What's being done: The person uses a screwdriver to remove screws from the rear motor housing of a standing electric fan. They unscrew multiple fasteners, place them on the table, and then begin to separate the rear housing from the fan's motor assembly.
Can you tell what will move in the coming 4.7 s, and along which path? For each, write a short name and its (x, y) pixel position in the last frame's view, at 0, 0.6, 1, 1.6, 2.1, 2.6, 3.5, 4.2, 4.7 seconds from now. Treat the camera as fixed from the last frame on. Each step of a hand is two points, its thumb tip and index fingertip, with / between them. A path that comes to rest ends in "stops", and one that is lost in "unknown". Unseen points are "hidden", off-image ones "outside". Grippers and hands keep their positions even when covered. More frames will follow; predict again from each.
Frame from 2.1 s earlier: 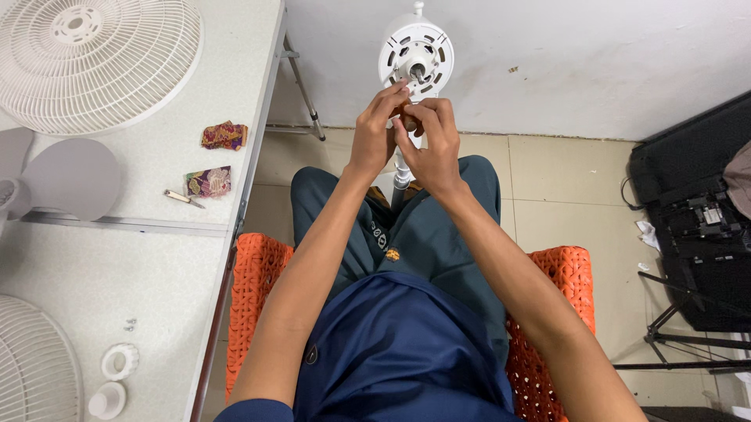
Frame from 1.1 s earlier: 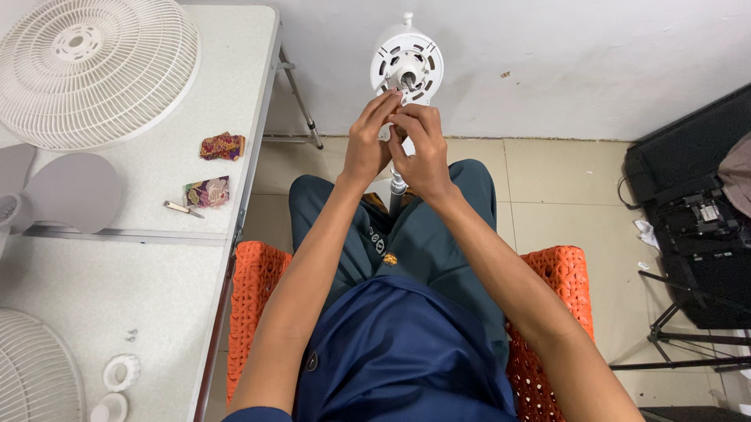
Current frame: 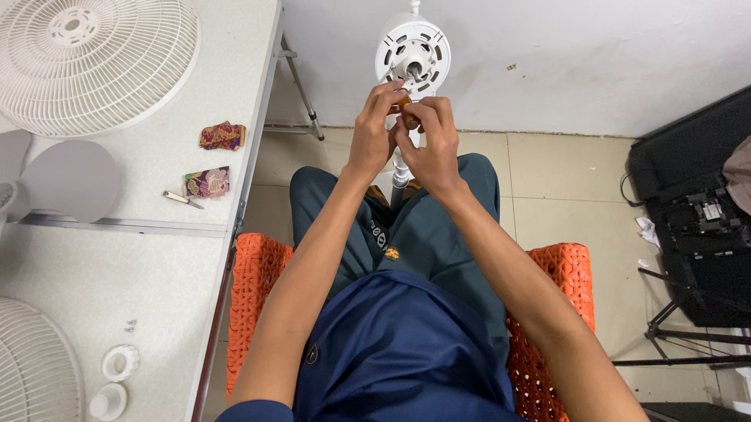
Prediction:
orange-handled screwdriver: (404, 104) (405, 116) (403, 117) (402, 110) (409, 109) (411, 108) (410, 95) (409, 92) (415, 88)
left hand: (404, 114)/(405, 89) (402, 117)/(408, 89) (404, 118)/(407, 88) (400, 112)/(407, 85) (403, 114)/(410, 92) (404, 109)/(412, 82) (385, 92)/(382, 72) (391, 80)/(395, 64) (379, 71)/(390, 64)
right hand: (400, 121)/(406, 104) (400, 126)/(404, 110) (404, 127)/(401, 113) (398, 128)/(403, 103) (399, 124)/(415, 98) (397, 119)/(420, 96) (411, 123)/(408, 108) (414, 110)/(416, 96) (416, 105)/(424, 92)

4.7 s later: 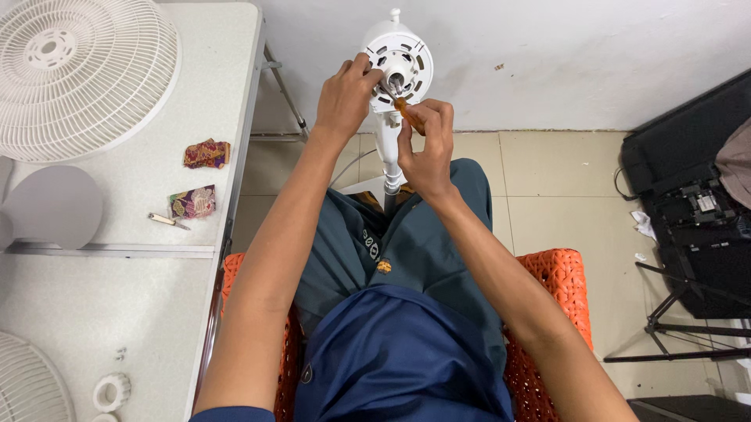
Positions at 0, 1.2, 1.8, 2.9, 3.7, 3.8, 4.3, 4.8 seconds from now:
orange-handled screwdriver: (400, 104) (281, 154) (95, 298) (66, 368) (65, 388) (63, 388) (68, 371) (67, 377)
small metal screw: hidden (258, 111) (133, 299) (95, 366) (100, 355) (99, 354) (123, 342) (123, 342)
left hand: (365, 85)/(376, 78) (253, 121)/(254, 115) (119, 311)/(103, 310) (68, 393)/(53, 388) (90, 377)/(82, 377) (90, 376)/(81, 375) (79, 381)/(71, 377) (66, 388)/(58, 384)
right hand: (403, 121)/(409, 108) (311, 151)/(314, 142) (131, 286)/(144, 281) (118, 343)/(115, 336) (118, 355)/(119, 349) (119, 355)/(120, 349) (122, 346)/(134, 337) (116, 353)/(134, 340)

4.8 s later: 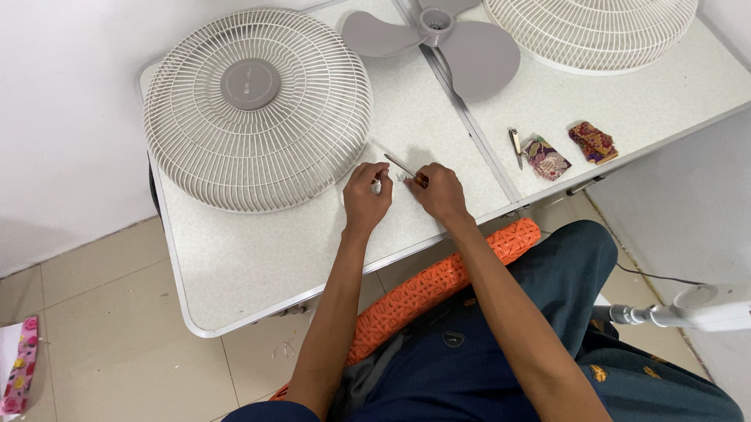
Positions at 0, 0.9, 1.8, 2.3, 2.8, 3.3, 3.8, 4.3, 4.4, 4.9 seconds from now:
orange-handled screwdriver: (414, 176) (517, 161) (563, 203) stops
metal nail clipper: (516, 145) (516, 145) (516, 145) (516, 145) (528, 155) (594, 166) outside outside outside outside
left hand: (384, 173)/(387, 166) (471, 185)/(478, 165) (459, 189)/(468, 162) (485, 171)/(498, 159) (517, 152)/(531, 148) (581, 160)/(587, 159) outside outside outside outside
right hand: (407, 183)/(420, 188) (485, 172)/(495, 162) (488, 172)/(493, 166) (525, 166)/(528, 161) (532, 169)/(537, 166) (601, 165)/(600, 161) outside outside outside outside

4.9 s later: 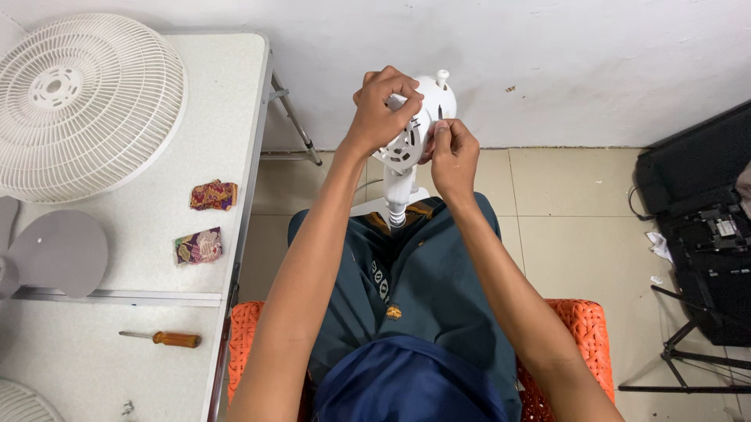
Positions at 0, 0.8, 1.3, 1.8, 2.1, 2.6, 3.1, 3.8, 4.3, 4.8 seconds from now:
metal nail clipper: (440, 116) (436, 116) (436, 121) (441, 118) (445, 117) (451, 114) (438, 121) (450, 103) (451, 103) hidden
left hand: (417, 103)/(417, 105) (418, 104)/(421, 90) (430, 143)/(424, 88) (437, 162)/(400, 93) (434, 155)/(403, 90) (433, 147)/(402, 86) (432, 144)/(401, 85) (441, 149)/(411, 87) stops
right hand: (441, 121)/(429, 134) (444, 106)/(455, 116) (441, 106)/(457, 113) (422, 79)/(443, 108) (425, 88)/(439, 114) (438, 133)/(441, 124) (444, 121)/(432, 115) (444, 113)/(441, 112) (447, 115)/(444, 111) (452, 111)/(447, 108)

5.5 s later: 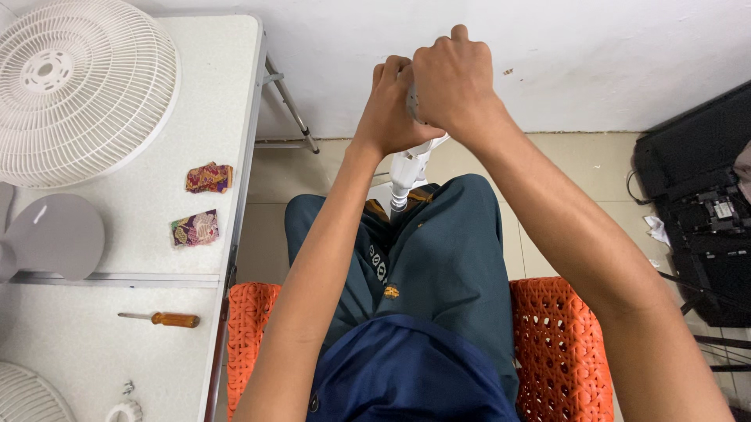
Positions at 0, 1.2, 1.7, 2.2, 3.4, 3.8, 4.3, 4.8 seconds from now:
metal nail clipper: hidden (468, 92) (464, 91) (469, 93) (437, 96) (487, 102) (455, 143) (451, 143)
white standing fan with motor housing: (418, 101) (438, 96) (436, 95) (442, 90) (435, 85) (436, 87) (436, 96) (436, 96)
left hand: (443, 131)/(430, 73) (443, 127)/(425, 76) (444, 129)/(427, 75) (445, 145)/(427, 69) (436, 120)/(422, 64) (445, 129)/(418, 56) (428, 145)/(379, 92) (420, 128)/(406, 101)
right hand: (443, 93)/(440, 80) (450, 108)/(455, 100) (452, 104)/(455, 97) (454, 104)/(454, 97) (426, 97)/(425, 91) (486, 99)/(494, 88) (449, 145)/(451, 139) (438, 147)/(445, 142)

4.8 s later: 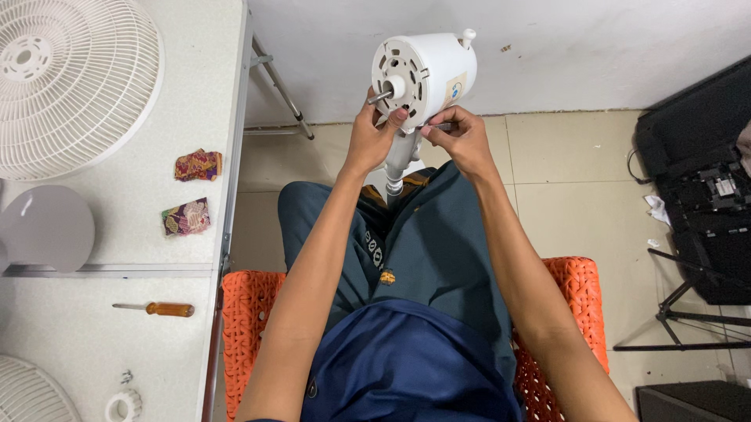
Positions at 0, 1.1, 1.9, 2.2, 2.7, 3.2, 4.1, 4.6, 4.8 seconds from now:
metal nail clipper: (439, 127) (435, 125) (438, 131) (435, 134) (435, 136) (438, 136) (431, 132) (427, 116) (426, 117)
left hand: (407, 110)/(394, 84) (411, 117)/(393, 89) (412, 118)/(389, 87) (413, 118)/(389, 87) (407, 126)/(382, 83) (419, 84)/(392, 37) (405, 99)/(379, 122) (401, 79)/(380, 109) (403, 79)/(384, 107)
right hand: (426, 131)/(433, 125) (424, 123)/(427, 131) (423, 129)/(430, 126) (422, 130)/(429, 131) (419, 134)/(425, 131) (418, 131)/(426, 129) (420, 133)/(424, 134) (432, 99)/(425, 118) (431, 98)/(426, 119)

